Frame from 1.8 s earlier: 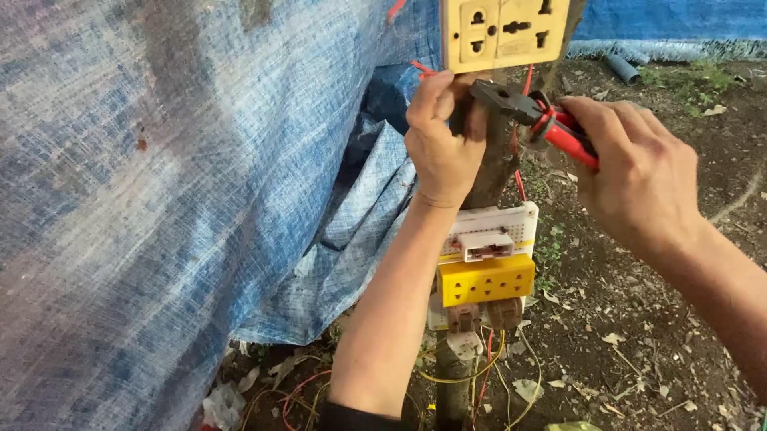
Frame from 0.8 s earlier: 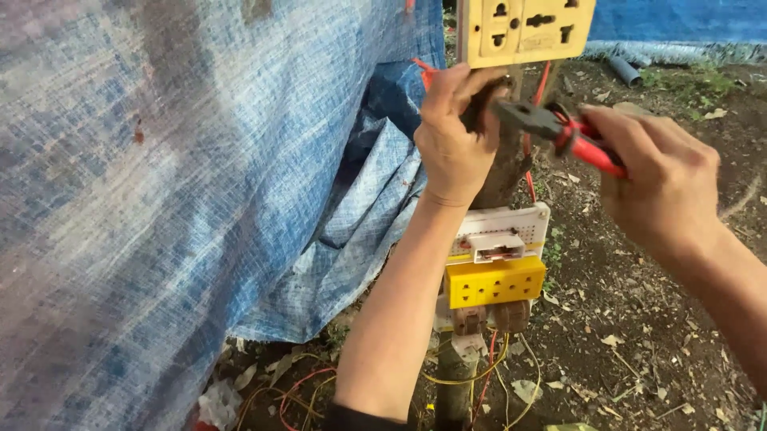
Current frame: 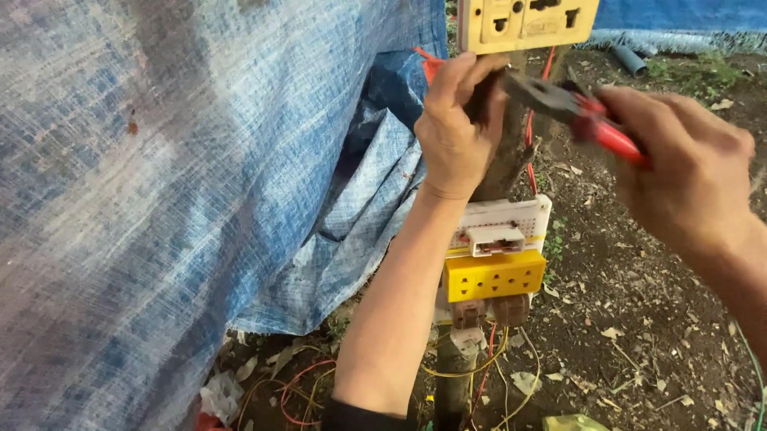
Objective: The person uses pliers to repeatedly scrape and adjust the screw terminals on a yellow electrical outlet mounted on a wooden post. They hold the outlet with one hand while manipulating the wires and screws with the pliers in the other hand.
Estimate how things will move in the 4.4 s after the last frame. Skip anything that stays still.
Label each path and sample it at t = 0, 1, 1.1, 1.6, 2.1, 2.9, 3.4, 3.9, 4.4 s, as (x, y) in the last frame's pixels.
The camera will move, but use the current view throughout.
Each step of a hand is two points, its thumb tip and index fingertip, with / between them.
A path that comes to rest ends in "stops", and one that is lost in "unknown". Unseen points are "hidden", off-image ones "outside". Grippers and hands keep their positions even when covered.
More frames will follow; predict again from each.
red-handled pliers: (584, 116) (574, 108) (592, 129) (585, 96) (583, 101) (648, 119) (623, 92) (596, 94) (600, 100)
left hand: (506, 81)/(462, 61) (499, 88)/(461, 60) (500, 82)/(460, 59) (500, 81)/(460, 56) (501, 81)/(456, 59) (502, 82)/(478, 55) (514, 81)/(517, 75) (507, 89)/(511, 78) (501, 78)/(512, 63)
right hand: (590, 115)/(607, 89) (623, 103)/(616, 82) (641, 124)/(624, 90) (642, 103)/(627, 76) (634, 100)/(622, 74) (672, 147)/(653, 122) (657, 73)/(677, 30) (611, 66)/outside (631, 101)/(668, 56)

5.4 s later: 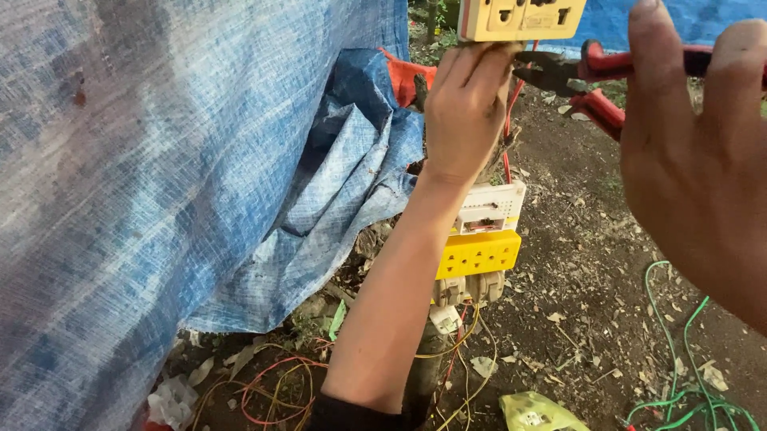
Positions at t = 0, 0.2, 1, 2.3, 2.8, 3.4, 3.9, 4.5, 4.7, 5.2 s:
red-handled pliers: (592, 81) (602, 77) (642, 121) (620, 112) (581, 92) (592, 94) (585, 86) (586, 77) (605, 95) (594, 84)
left hand: (504, 62)/(515, 46) (493, 68)/(489, 49) (501, 49)/(498, 31) (510, 54)/(529, 22) (510, 48)/(524, 16) (514, 40)/(522, 18) (512, 52)/(519, 24) (506, 54)/(511, 47) (516, 46)/(529, 18) (510, 42)/(520, 21)
right hand: (596, 78)/outside (610, 75)/outside (660, 192)/(653, 166) (646, 106)/(645, 72) (613, 99)/(611, 74) (625, 91)/(621, 68) (630, 113)/(619, 70) (620, 89)/(620, 56) (642, 97)/(638, 57) (637, 106)/(632, 57)

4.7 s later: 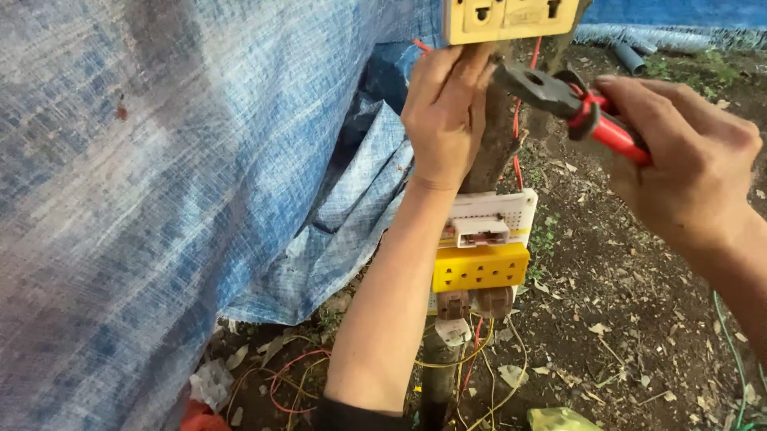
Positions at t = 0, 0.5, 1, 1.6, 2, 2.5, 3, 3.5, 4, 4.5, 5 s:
red-handled pliers: (582, 113) (574, 100) (563, 83) (568, 108) (594, 99) (578, 102) (574, 88) (578, 91) (596, 100) (572, 70) (551, 73)
left hand: (487, 64)/(489, 40) (478, 61)/(481, 44) (481, 66)/(482, 57) (485, 66)/(487, 55) (480, 69)/(487, 40) (476, 68)/(487, 36) (483, 61)/(488, 44) (484, 57)/(486, 40) (487, 59)/(486, 40) (479, 62)/(474, 51) (479, 68)/(479, 59)
right hand: (624, 114)/(613, 73) (623, 121)/(610, 72) (576, 98)/(598, 57) (590, 104)/(596, 66) (600, 86)/(615, 58) (587, 107)/(611, 55) (621, 75)/(620, 58) (629, 95)/(607, 67) (636, 95)/(620, 61) (629, 62)/(609, 38) (603, 54)/(594, 45)

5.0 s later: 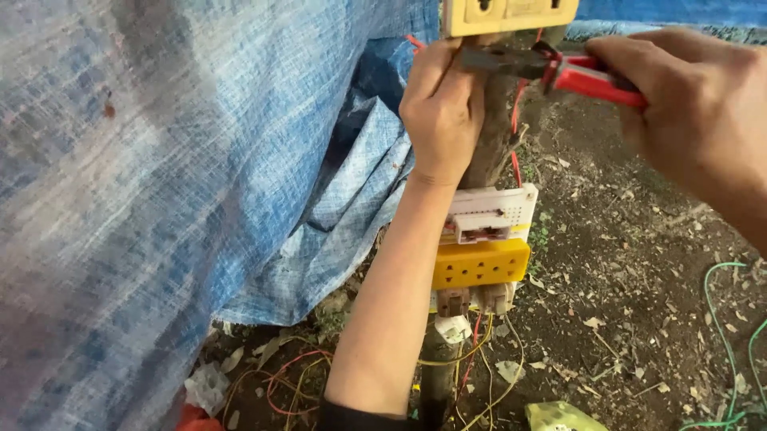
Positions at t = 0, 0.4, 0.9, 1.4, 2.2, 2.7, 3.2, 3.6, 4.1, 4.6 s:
red-handled pliers: (552, 68) (578, 82) (551, 59) (570, 75) (592, 89) (580, 77) (565, 117) (567, 121) (551, 87) (549, 69)
left hand: (479, 63)/(481, 54) (478, 65)/(483, 55) (474, 62)/(480, 53) (485, 63)/(488, 38) (481, 60)/(485, 35) (478, 60)/(479, 43) (483, 72)/(482, 37) (482, 58)/(476, 48) (479, 62)/(479, 41) (476, 66)/(477, 57)
right hand: (605, 49)/(596, 40) (631, 77)/(598, 31) (606, 36)/(595, 25) (629, 61)/(599, 35) (626, 70)/(612, 48) (636, 69)/(612, 50) (575, 187)/(579, 144) (635, 114)/(557, 155) (576, 112)/(612, 47) (562, 91)/(591, 18)

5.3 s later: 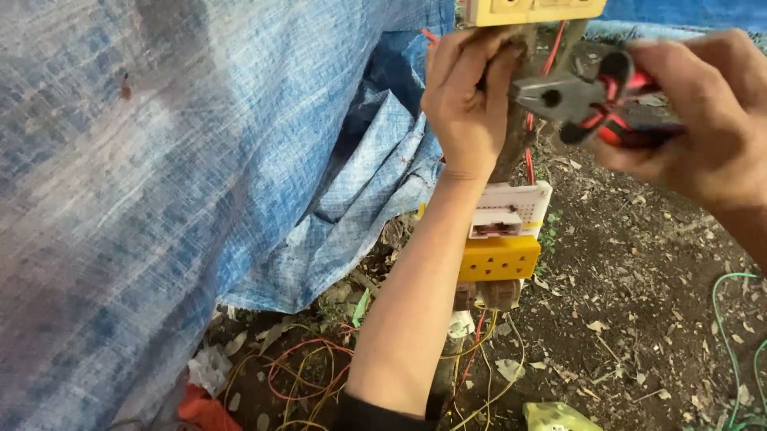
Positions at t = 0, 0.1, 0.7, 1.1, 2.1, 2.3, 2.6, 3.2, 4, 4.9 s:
red-handled pliers: (605, 102) (574, 63) (576, 65) (618, 118) (576, 59) (586, 90) (575, 67) (572, 64) (606, 88) (622, 89)
left hand: (512, 49)/(512, 31) (502, 55)/(498, 40) (498, 53)/(494, 43) (513, 49)/(507, 34) (497, 52)/(496, 37) (496, 59)/(509, 29) (496, 60)/(502, 41) (497, 52)/(496, 42) (518, 56)/(480, 37) (506, 48)/(501, 29)
right hand: (585, 122)/(641, 46) (592, 80)/(619, 14) (588, 88)/(632, 11) (588, 133)/(655, 55) (598, 82)/(624, 13) (570, 90)/(614, 39) (589, 88)/(619, 21) (577, 88)/(617, 18) (581, 105)/(641, 33) (577, 115)/(649, 41)

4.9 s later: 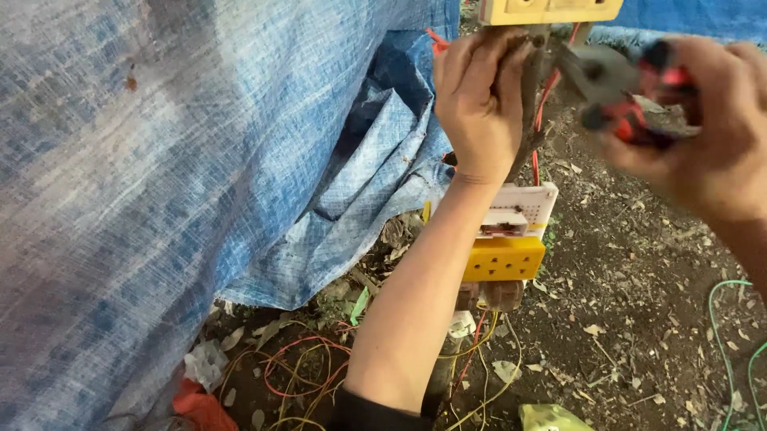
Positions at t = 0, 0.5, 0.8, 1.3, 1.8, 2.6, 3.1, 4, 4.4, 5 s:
red-handled pliers: (638, 93) (576, 75) (583, 65) (580, 75) (605, 119) (581, 64) (588, 86) (590, 119) (582, 69) (567, 80)
left hand: (522, 49)/(520, 29) (495, 60)/(504, 40) (518, 58)/(506, 31) (514, 55)/(511, 37) (523, 50)/(520, 26) (519, 57)/(511, 40) (518, 51)/(511, 26) (516, 50)/(515, 31) (519, 46)/(517, 41) (532, 57)/(522, 49)
right hand: (591, 118)/(667, 46) (590, 83)/(616, 25) (593, 109)/(612, 17) (596, 111)/(617, 31) (582, 114)/(637, 49) (583, 101)/(610, 0) (615, 122)/(583, 106) (619, 159)/(593, 133) (616, 77)/(618, 44) (588, 74)/(601, 45)

